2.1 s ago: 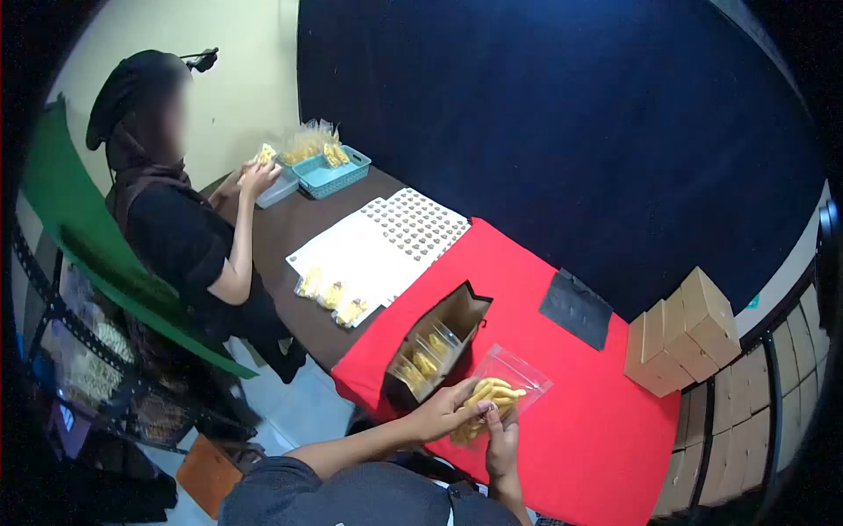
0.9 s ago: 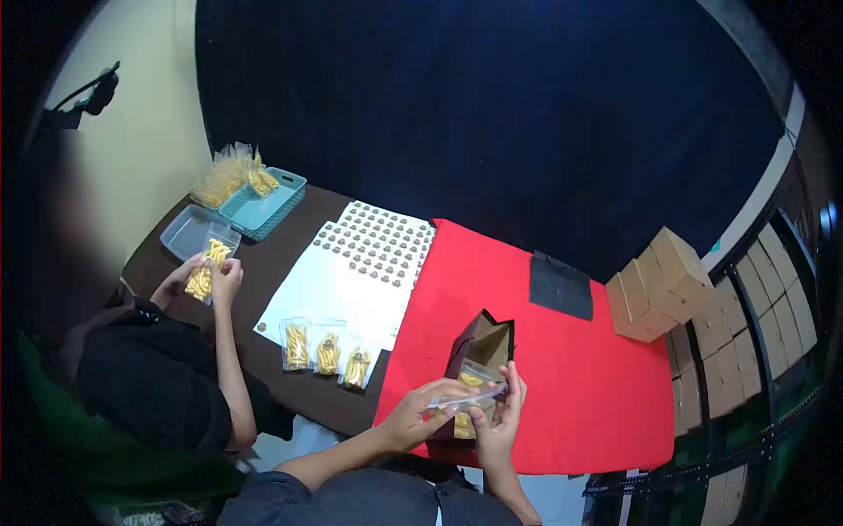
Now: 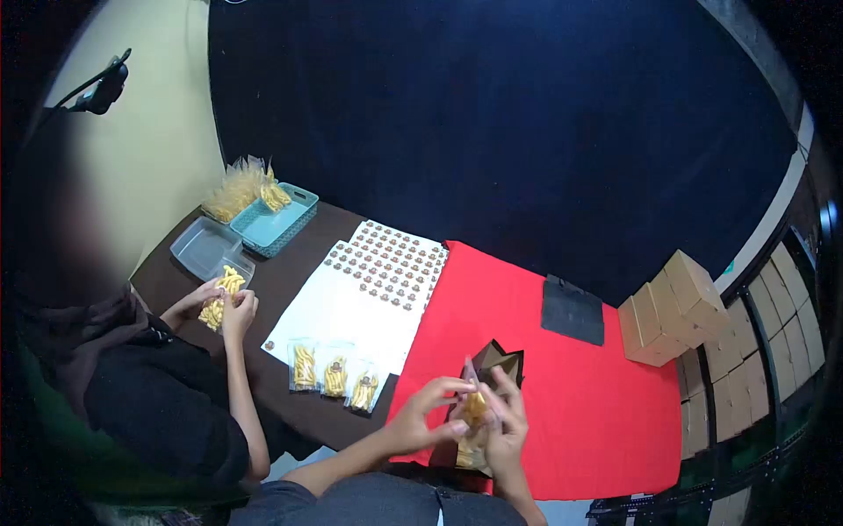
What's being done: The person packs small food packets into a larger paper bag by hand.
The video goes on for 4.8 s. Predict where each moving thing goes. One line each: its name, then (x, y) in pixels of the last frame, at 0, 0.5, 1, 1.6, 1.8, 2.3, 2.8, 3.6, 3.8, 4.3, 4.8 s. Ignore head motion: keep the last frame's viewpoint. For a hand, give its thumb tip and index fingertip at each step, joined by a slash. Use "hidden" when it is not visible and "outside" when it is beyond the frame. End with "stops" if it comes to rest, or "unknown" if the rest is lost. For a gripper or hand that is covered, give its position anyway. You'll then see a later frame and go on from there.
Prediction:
clear zip packet of yellow snack sticks: (476, 404) (489, 394) (489, 425) (501, 409) (497, 404) (492, 423) (484, 417) (480, 388) (480, 387) (476, 387) (476, 399)
left hand: (464, 426)/(470, 390) (471, 399)/(471, 385) (483, 403)/(494, 401) (497, 432)/(506, 388) (501, 444)/(510, 383) (486, 406)/(498, 395) (471, 389)/(487, 385) (463, 385)/(469, 384) (460, 382)/(470, 383) (490, 422)/(485, 371) (474, 406)/(474, 410)
right hand: (483, 412)/(486, 384) (478, 412)/(487, 384) (519, 407)/(496, 395) (531, 421)/(516, 383) (508, 413)/(516, 378) (509, 402)/(515, 404) (524, 394)/(507, 396) (489, 402)/(481, 382) (491, 399)/(482, 380) (496, 408)/(496, 378) (482, 411)/(479, 386)

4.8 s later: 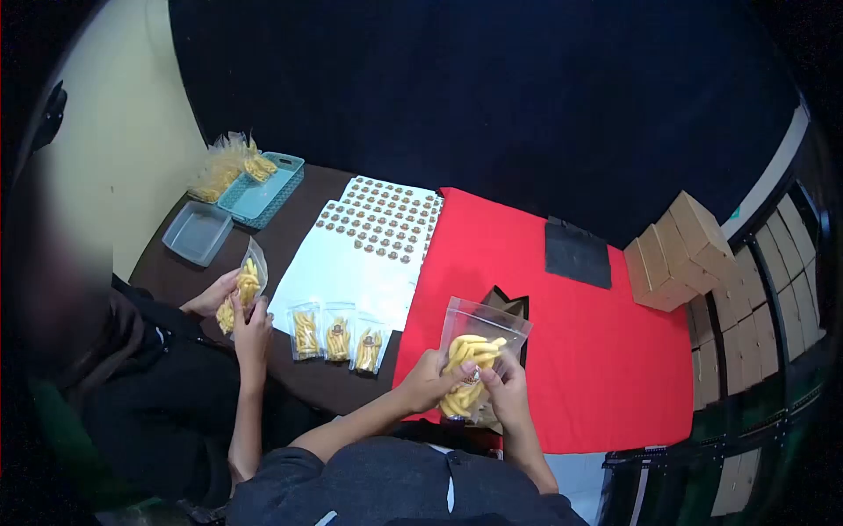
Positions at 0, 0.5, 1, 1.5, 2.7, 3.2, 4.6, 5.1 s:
clear zip packet of yellow snack sticks: (476, 358) (467, 384) (465, 389) (461, 366) (493, 390) (505, 327) (490, 355) (490, 355)
left hand: (473, 367)/(474, 369) (476, 366)/(474, 341) (457, 353)/(469, 345) (475, 382)/(482, 352) (479, 367)/(499, 363) (498, 391)/(496, 370) (353, 377)/(355, 369) (349, 368)/(358, 361)
right hand: (482, 371)/(479, 343) (498, 355)/(481, 357) (505, 360)/(481, 348) (480, 375)/(491, 343) (517, 373)/(517, 366) (526, 334)/(526, 327) (373, 414)/(365, 411) (368, 374)/(377, 356)

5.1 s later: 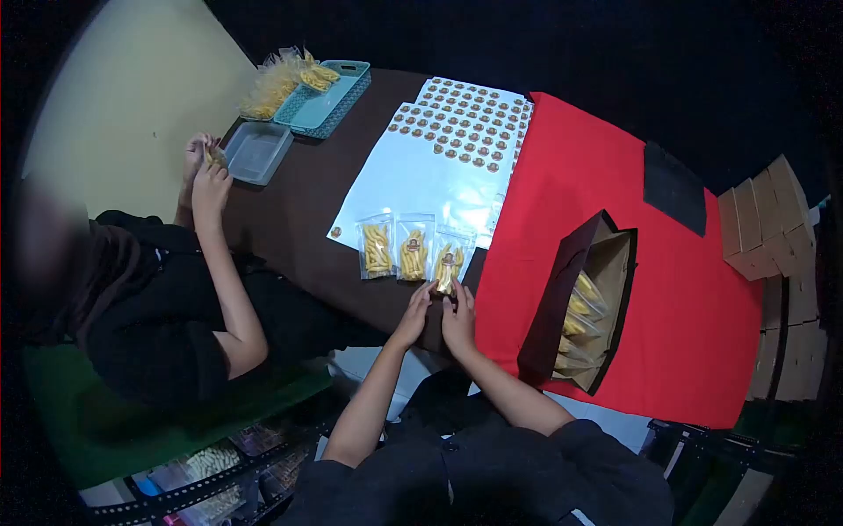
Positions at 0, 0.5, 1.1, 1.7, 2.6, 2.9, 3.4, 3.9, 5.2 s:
clear zip packet of yellow snack sticks: (448, 267) (454, 284) (533, 296) (668, 341) (680, 341) (677, 343) (677, 360) (628, 400) (667, 403)
left hand: (424, 292)/(435, 283) (429, 308)/(432, 316) (531, 327)/(525, 293) (679, 359)/(681, 329) (703, 356)/(699, 335) (702, 356)/(695, 336) (701, 362)/(698, 343) (646, 370)/(644, 368) (676, 403)/(682, 369)
right hand: (446, 299)/(457, 278) (461, 295)/(454, 293) (541, 326)/(536, 300) (674, 353)/(668, 331) (695, 351)/(679, 340) (704, 359)/(689, 337) (709, 356)/(695, 353) (682, 375)/(651, 371) (729, 377)/(698, 363)

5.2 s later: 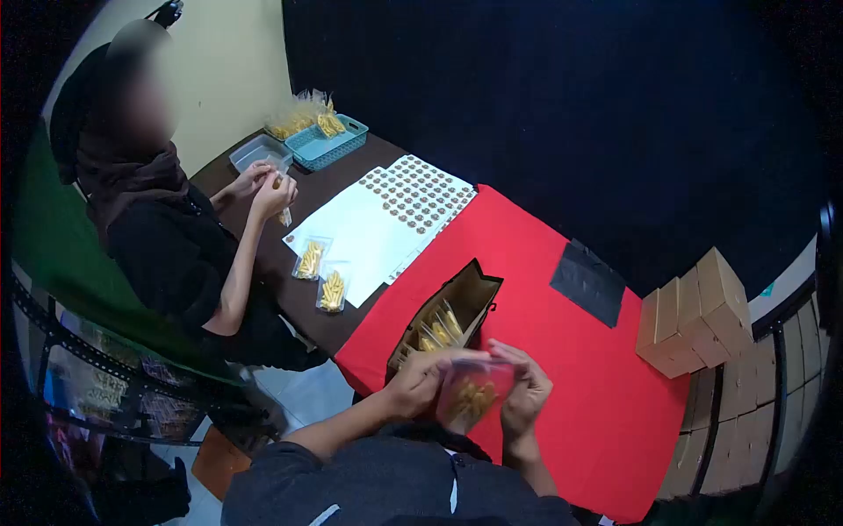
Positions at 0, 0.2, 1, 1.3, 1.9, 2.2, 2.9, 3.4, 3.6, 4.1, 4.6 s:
clear zip packet of yellow snack sticks: (472, 392) (507, 349) (497, 392) (470, 411) (491, 355) (489, 350) (509, 362) (493, 377) (492, 381) (506, 365) (504, 370)
left hand: (449, 356)/(473, 346) (443, 350)/(458, 337) (481, 376)/(480, 366) (474, 367)/(463, 352) (493, 401)/(497, 347) (487, 389)/(500, 344) (451, 341)/(467, 328) (494, 377)/(498, 364) (486, 374)/(496, 364) (504, 374)/(502, 355) (499, 369)/(503, 354)
right hand: (526, 361)/(495, 349) (548, 359)/(522, 340) (513, 371)/(514, 367) (509, 375)/(495, 371) (530, 390)/(500, 348) (496, 370)/(498, 345) (546, 362)/(540, 348) (510, 369)/(527, 345) (512, 372)/(509, 369) (547, 361)/(541, 339) (522, 377)/(514, 359)

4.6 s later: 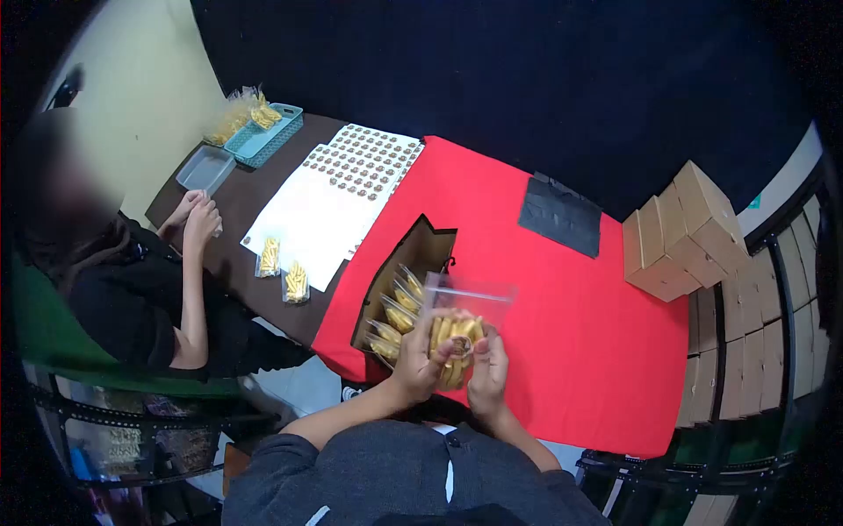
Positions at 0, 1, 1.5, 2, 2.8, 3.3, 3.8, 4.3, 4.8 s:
clear zip packet of yellow snack sticks: (460, 334) (453, 323) (454, 358) (505, 339) (438, 379) (438, 355) (456, 329) (447, 345) (442, 361)
left hand: (452, 335)/(457, 316) (472, 386)/(459, 308) (447, 344)/(463, 328) (438, 352)/(437, 324) (430, 356)/(444, 347) (418, 339)/(438, 343) (426, 333)/(426, 303) (442, 350)/(446, 336) (437, 348)/(449, 340)
right hand: (481, 340)/(471, 319) (456, 361)/(471, 321) (475, 339)/(468, 333) (540, 343)/(534, 333) (447, 353)/(448, 342) (546, 318)/(502, 332) (490, 336)/(480, 332) (456, 346)/(469, 329) (467, 353)/(468, 347)

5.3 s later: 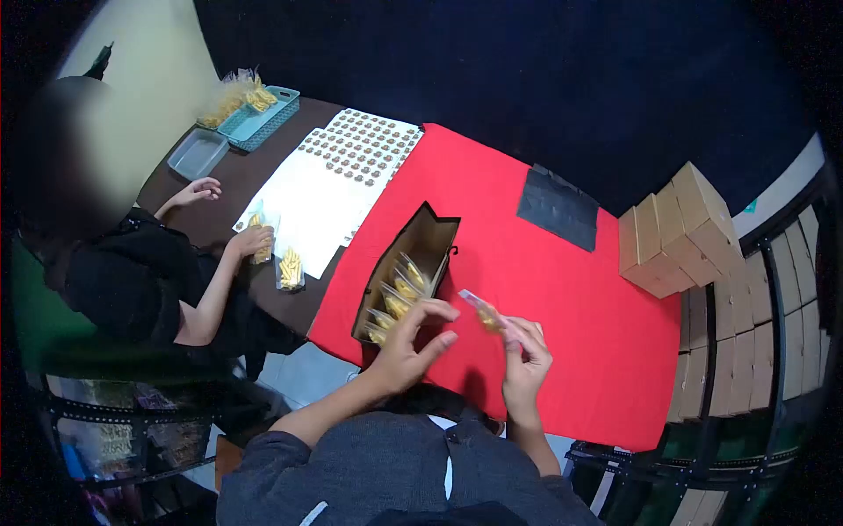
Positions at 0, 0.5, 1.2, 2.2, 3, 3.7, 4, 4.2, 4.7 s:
clear zip packet of yellow snack sticks: (486, 316) (462, 362) (469, 327) (521, 267) (419, 255) (418, 269) (420, 263) (418, 259) (381, 252)
dark brown paper bag: (407, 276) (407, 276) (407, 276) (412, 275) (408, 276) (416, 275) (415, 277) (410, 277) (376, 281)
left hand: (454, 342)/(451, 307) (458, 351)/(464, 345) (467, 343)/(465, 314) (419, 307)/(419, 282) (392, 321)/(400, 302) (394, 312)/(406, 301) (392, 319)/(407, 310) (376, 305)/(390, 297) (307, 274)/(322, 269)
right hand: (502, 332)/(500, 320) (473, 350)/(481, 340) (494, 322)/(495, 305) (551, 296)/(549, 292) (431, 270)/(437, 267) (438, 279)/(437, 271) (434, 276)/(438, 267) (434, 273)/(440, 267) (408, 258)/(412, 234)

